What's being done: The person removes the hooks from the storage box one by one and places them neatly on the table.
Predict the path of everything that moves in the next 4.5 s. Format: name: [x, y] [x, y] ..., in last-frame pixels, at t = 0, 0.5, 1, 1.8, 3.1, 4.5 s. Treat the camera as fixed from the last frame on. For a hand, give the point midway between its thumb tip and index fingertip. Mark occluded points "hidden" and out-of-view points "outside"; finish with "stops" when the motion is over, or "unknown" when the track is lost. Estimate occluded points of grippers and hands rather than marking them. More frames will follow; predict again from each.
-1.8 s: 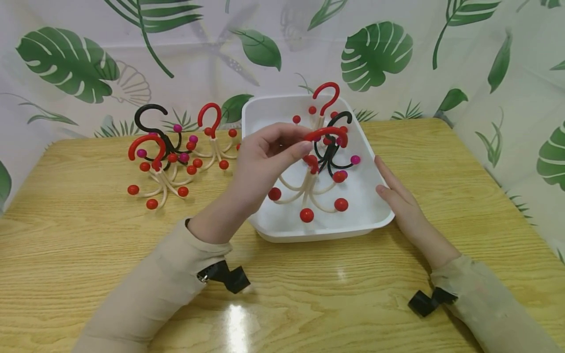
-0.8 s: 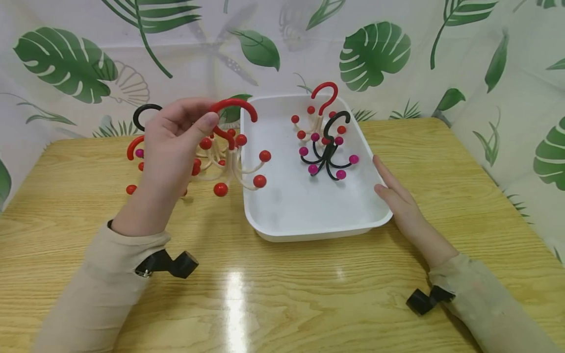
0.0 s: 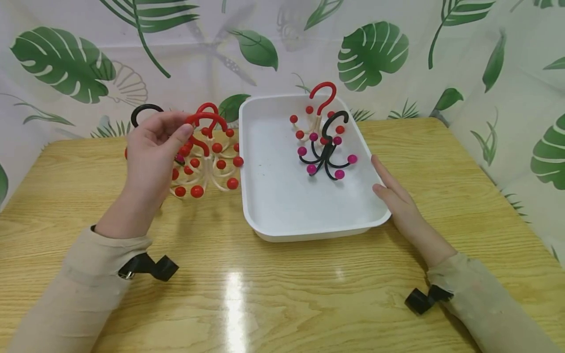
red and beige multi-prong hook: [206, 162] [201, 164] [204, 168] [208, 171] [212, 172] hidden
left hand: [208, 126] [203, 129] [207, 137] [210, 142] [210, 152] [243, 131]

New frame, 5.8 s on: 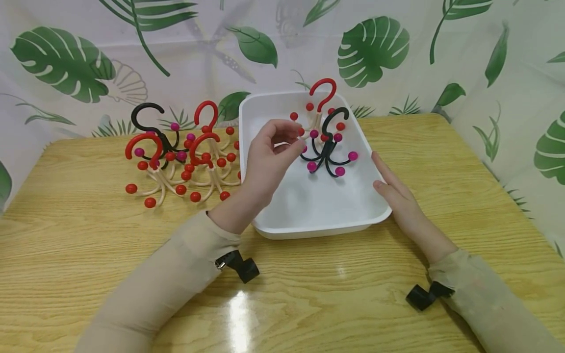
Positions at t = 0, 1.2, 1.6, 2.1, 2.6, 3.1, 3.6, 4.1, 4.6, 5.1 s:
black hook with magenta ball tips: [328, 146] [328, 146] [328, 146] [328, 146] [328, 149] [328, 155] [330, 155] [330, 157] [328, 158] [326, 164]
left hand: [310, 137] [331, 120] [333, 129] [337, 135] [339, 141] [339, 139] [340, 133] [341, 132] [338, 132] [333, 136]

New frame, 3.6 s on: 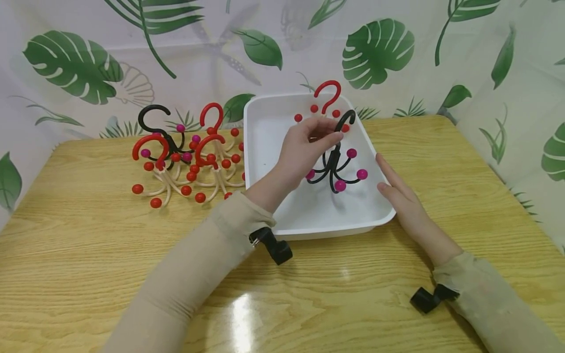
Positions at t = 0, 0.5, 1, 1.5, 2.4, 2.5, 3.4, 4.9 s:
black hook with magenta ball tips: [335, 157] [334, 158] [332, 160] [331, 166] [254, 172] [247, 173] [190, 194] [162, 202]
left hand: [344, 135] [346, 134] [343, 134] [338, 138] [255, 141] [247, 143] [187, 166] [157, 177]

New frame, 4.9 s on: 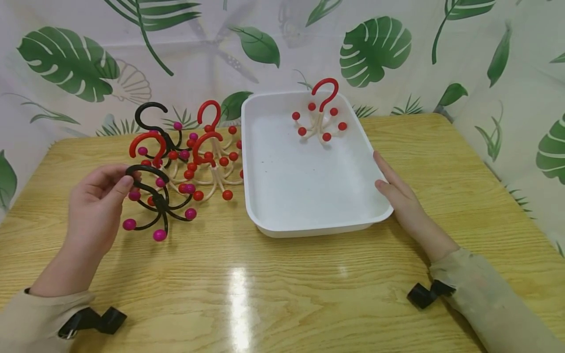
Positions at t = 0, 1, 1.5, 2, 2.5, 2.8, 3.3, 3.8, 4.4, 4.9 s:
left hand: [154, 175] [150, 177] [140, 166] [183, 158] [240, 160] [263, 154] [295, 136] [317, 114] [318, 87] [320, 90]

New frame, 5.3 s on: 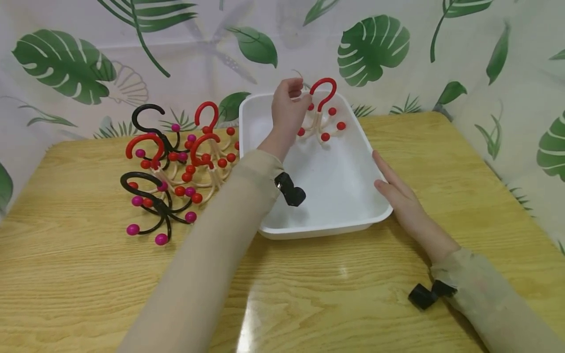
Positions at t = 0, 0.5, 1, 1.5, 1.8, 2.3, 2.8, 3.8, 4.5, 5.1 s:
red and beige multi-prong hook: [319, 116] [318, 116] [315, 121] [306, 124] [309, 117] [300, 126] [278, 158] [211, 198] [200, 205] [206, 209]
left hand: [315, 95] [324, 100] [325, 103] [320, 94] [325, 86] [322, 89] [301, 110] [223, 154] [210, 167] [217, 173]

